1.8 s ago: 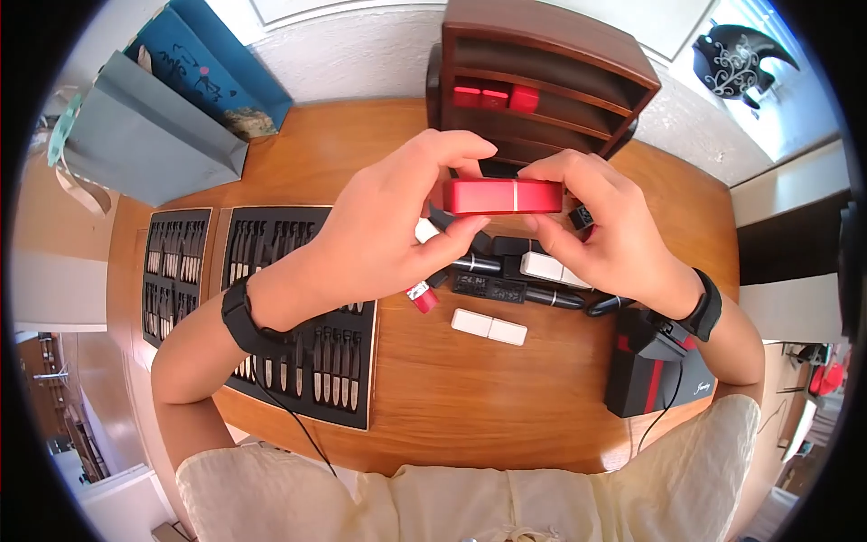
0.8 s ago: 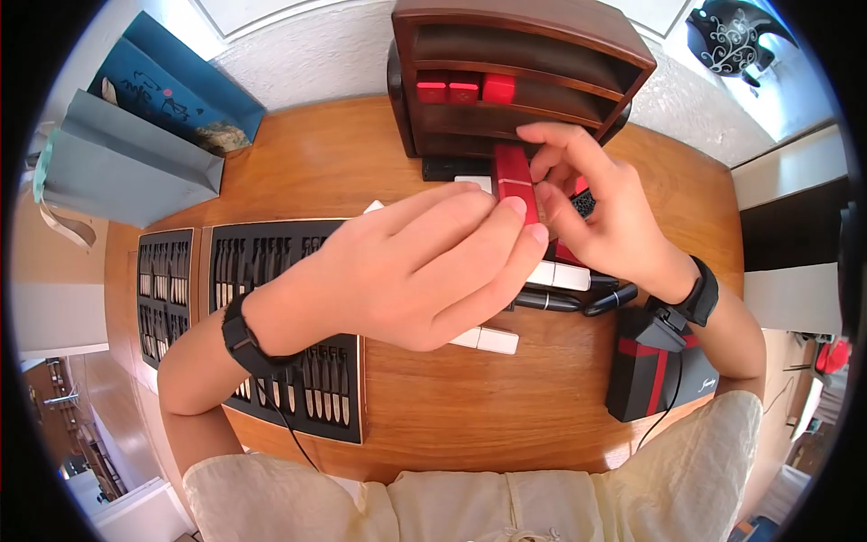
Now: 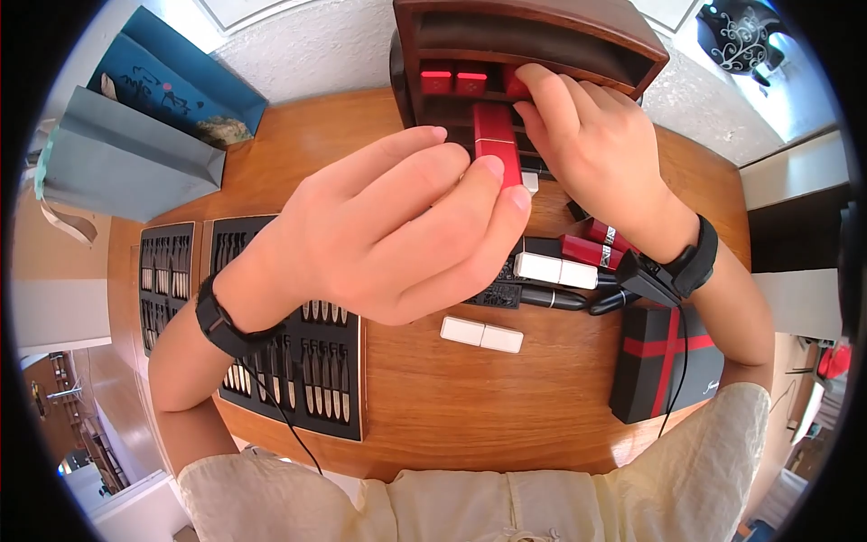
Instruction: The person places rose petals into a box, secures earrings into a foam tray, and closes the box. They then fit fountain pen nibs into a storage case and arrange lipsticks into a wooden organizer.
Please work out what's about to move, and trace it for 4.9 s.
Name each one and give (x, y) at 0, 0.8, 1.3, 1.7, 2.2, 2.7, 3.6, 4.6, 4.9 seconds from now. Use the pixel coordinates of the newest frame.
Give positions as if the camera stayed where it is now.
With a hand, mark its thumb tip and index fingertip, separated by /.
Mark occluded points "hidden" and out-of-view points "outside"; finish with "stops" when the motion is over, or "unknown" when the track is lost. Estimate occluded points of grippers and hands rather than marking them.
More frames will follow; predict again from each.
red lipstick with gold band: (496, 146) (502, 96) hidden hidden hidden (499, 86) stops
red lipstick with silver band: (515, 81) (529, 82) (535, 85) (530, 83) (571, 92) (607, 104) stops
red lipstick with silver band: (606, 234) (606, 234) (606, 234) (606, 234) (606, 234) (607, 234) (616, 250) (560, 162) (576, 93)
left hand: (481, 212)/(508, 191) (478, 152)/(516, 132) (459, 117)/(500, 88) (468, 107)/(511, 86) (506, 123)/(550, 102) (394, 253)/(403, 238) (418, 271)/(430, 260) (522, 223)/(546, 202) (538, 149)/(572, 126)
right hand: (533, 106)/(521, 76) (546, 111)/(544, 89) (550, 107)/(553, 83) (558, 107)/(553, 83) (592, 116)/(589, 89) (626, 231)/(626, 214) (603, 285)/(590, 251) (563, 181)/(585, 193) (600, 137)/(621, 128)

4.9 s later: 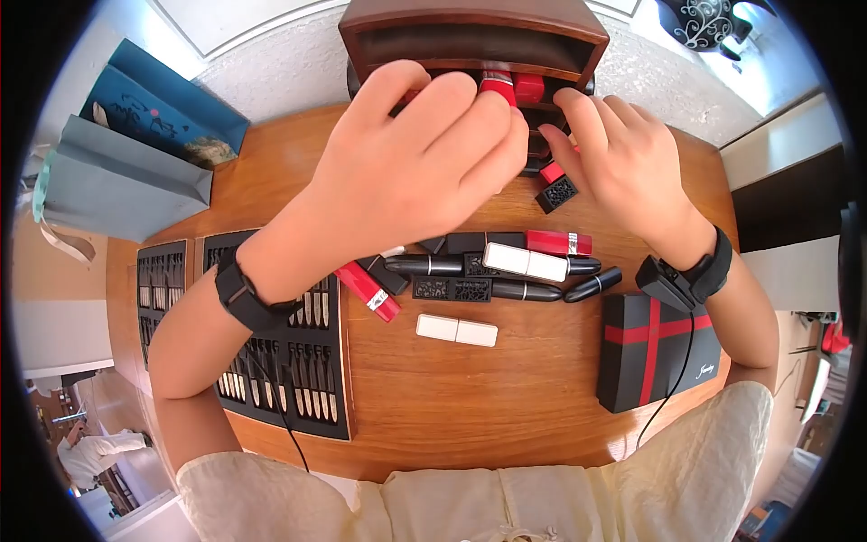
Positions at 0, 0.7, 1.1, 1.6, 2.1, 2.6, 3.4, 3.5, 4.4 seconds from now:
red lipstick with silver band: (497, 85) (543, 86) (533, 87) stops
red lipstick with gold band: (553, 171) (553, 171) (564, 164) (565, 173) (476, 256) (459, 214) (507, 136) (496, 126) (472, 92)
left hand: (482, 144)/(508, 118) (504, 113)/(527, 98) (489, 108)/(506, 104) (451, 171)/(460, 147) (480, 316)/(468, 226) (416, 245)/(431, 194) (399, 192)/(411, 172) (393, 192)/(402, 176) (332, 136)/(329, 132)
right hand: (551, 127)/(569, 115) (587, 143)/(594, 138) (601, 160)/(581, 143) (598, 169)/(590, 148) (509, 247)/(482, 218) (496, 233)/(505, 186) (536, 166)/(530, 129) (529, 156)/(515, 119) (490, 105)/(487, 83)

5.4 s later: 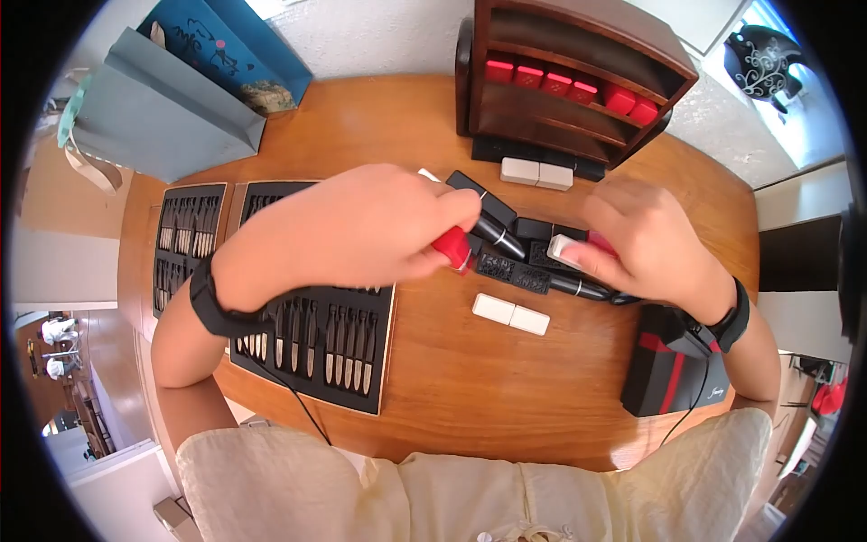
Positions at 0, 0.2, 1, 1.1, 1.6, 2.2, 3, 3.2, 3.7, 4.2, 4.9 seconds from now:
red lipstick with silver band: (452, 248) (546, 277) (585, 181) (588, 176) (665, 87) stops
red lipstick with silver band: (601, 243) (601, 243) (601, 243) (601, 243) (601, 243) (601, 243) (609, 244) (606, 240) (610, 237) (626, 87) (650, 74)
left hand: (420, 259)/(434, 235) (502, 298)/(534, 253) (544, 218)/(585, 204) (546, 215)/(589, 199) (632, 106)/(677, 103) (641, 91)/(657, 71) (558, 248)/(554, 231) (545, 252)/(553, 233) (591, 258)/(624, 214) (584, 115)/(638, 92) (612, 87)/(625, 59)
right hand: (573, 237)/(597, 219) (547, 307)/(550, 225) (640, 145)/(618, 92) (640, 142)/(617, 88) (674, 121)/(689, 124) (660, 102)/(678, 106) (625, 258)/(631, 238) (621, 258)/(630, 239) (611, 247)/(612, 210) (684, 116)/(684, 122) (662, 91)/(687, 97)

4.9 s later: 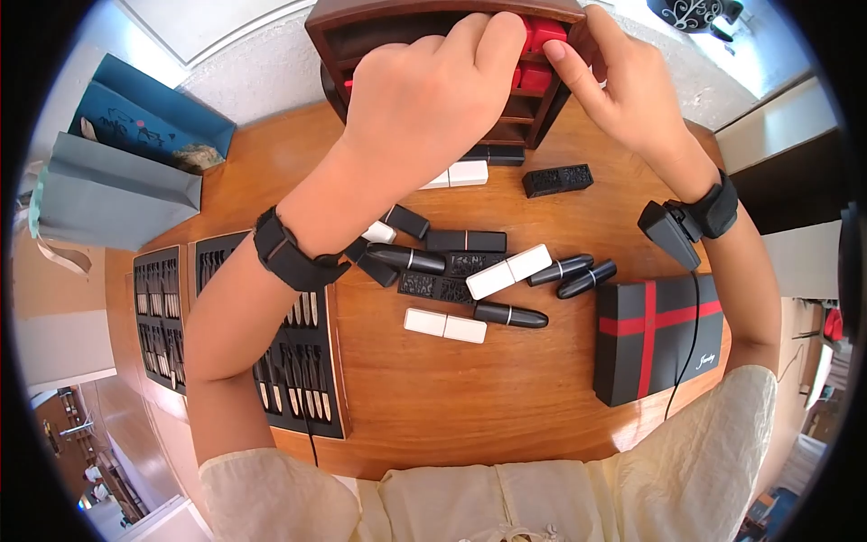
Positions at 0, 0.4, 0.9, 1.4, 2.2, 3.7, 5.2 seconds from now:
white square lipstick: (457, 175) (457, 175) (458, 176) (462, 208) (473, 193) (523, 110) (521, 110)
white square lipstick: (509, 271) (509, 271) (509, 271) (509, 271) (509, 271) (509, 271) (487, 262)
left hand: (481, 66)/(487, 30) (482, 93)/(494, 69) (421, 200)/(405, 188) (442, 224)/(442, 185) (444, 246)/(457, 208) (514, 147)/(514, 125) (442, 284)/(459, 230)
right hand: (551, 50)/(589, 48) (571, 74)/(593, 72) (516, 252)/(534, 227) (469, 214)/(458, 174) (519, 199)/(536, 183) (531, 131)/(567, 143) (533, 263)/(545, 258)

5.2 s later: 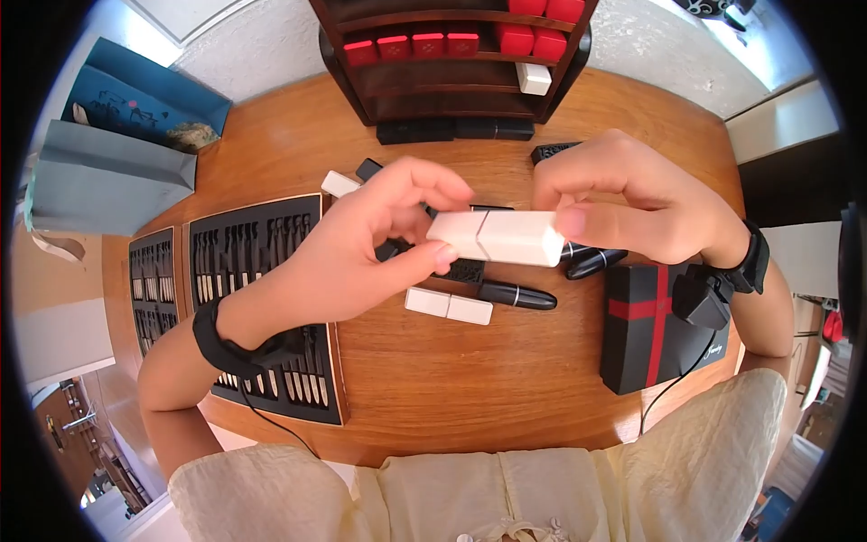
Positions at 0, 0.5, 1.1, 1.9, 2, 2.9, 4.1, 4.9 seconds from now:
white square lipstick: (496, 237) (493, 187) (487, 127) (492, 86) (503, 80) (510, 77) stops
white square lipstick: (341, 186) (341, 186) (341, 186) (341, 186) (341, 186) (377, 211) (420, 204) (475, 201)
left hand: (447, 260)/(466, 201) (490, 305)/(519, 260) (485, 213)/(497, 180) (464, 110)/(474, 84) (480, 99)/(488, 73) (354, 197)/(367, 188) (392, 245)/(423, 164) (435, 218)/(475, 169)
right hand: (549, 237)/(560, 233) (513, 285)/(478, 240) (487, 157)/(530, 216) (533, 128)/(567, 142) (536, 111)/(579, 129) (513, 152)/(552, 163) (480, 235)/(491, 200) (499, 225)/(491, 200)

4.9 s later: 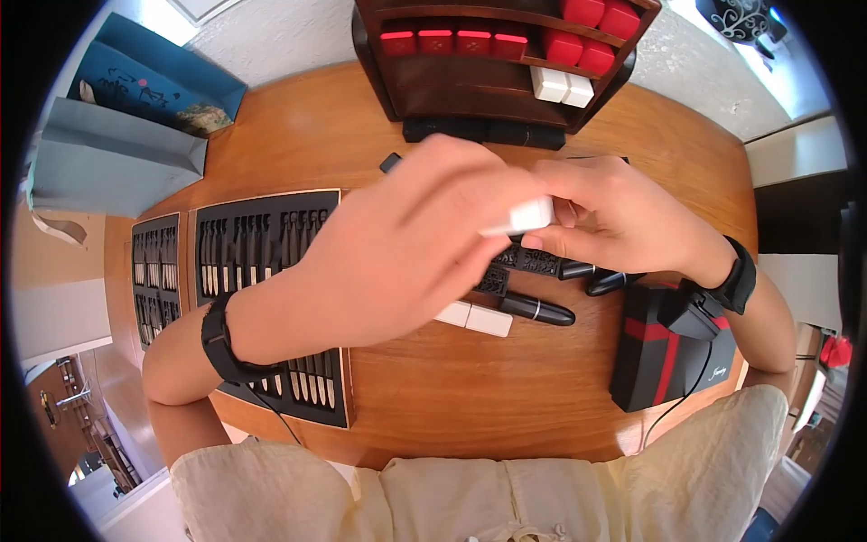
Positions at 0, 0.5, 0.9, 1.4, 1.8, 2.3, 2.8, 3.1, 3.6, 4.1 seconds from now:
white square lipstick: (520, 217) (520, 167) (503, 138) (520, 78) (534, 80) (517, 79) stops
white square lipstick: (471, 317) (471, 317) (471, 317) (471, 317) (471, 317) (471, 317) (471, 317) (471, 317) (491, 322) (475, 307)
left hand: (471, 229)/(524, 184) (506, 227)/(502, 170) (492, 209)/(507, 172) (490, 121)/(520, 89) (507, 96)/(526, 68) (501, 98)/(515, 69) (420, 96)/(408, 105) (409, 96)/(387, 109) (441, 306)/(436, 295) (438, 321)/(449, 300)
right hand: (533, 239)/(527, 212) (514, 175)/(527, 217) (518, 165)/(519, 220) (552, 167)/(502, 161) (563, 146)/(523, 152) (538, 190)/(529, 193) (533, 136)/(523, 85) (534, 124)/(531, 70) (535, 129)/(524, 81) (559, 182)/(551, 178)

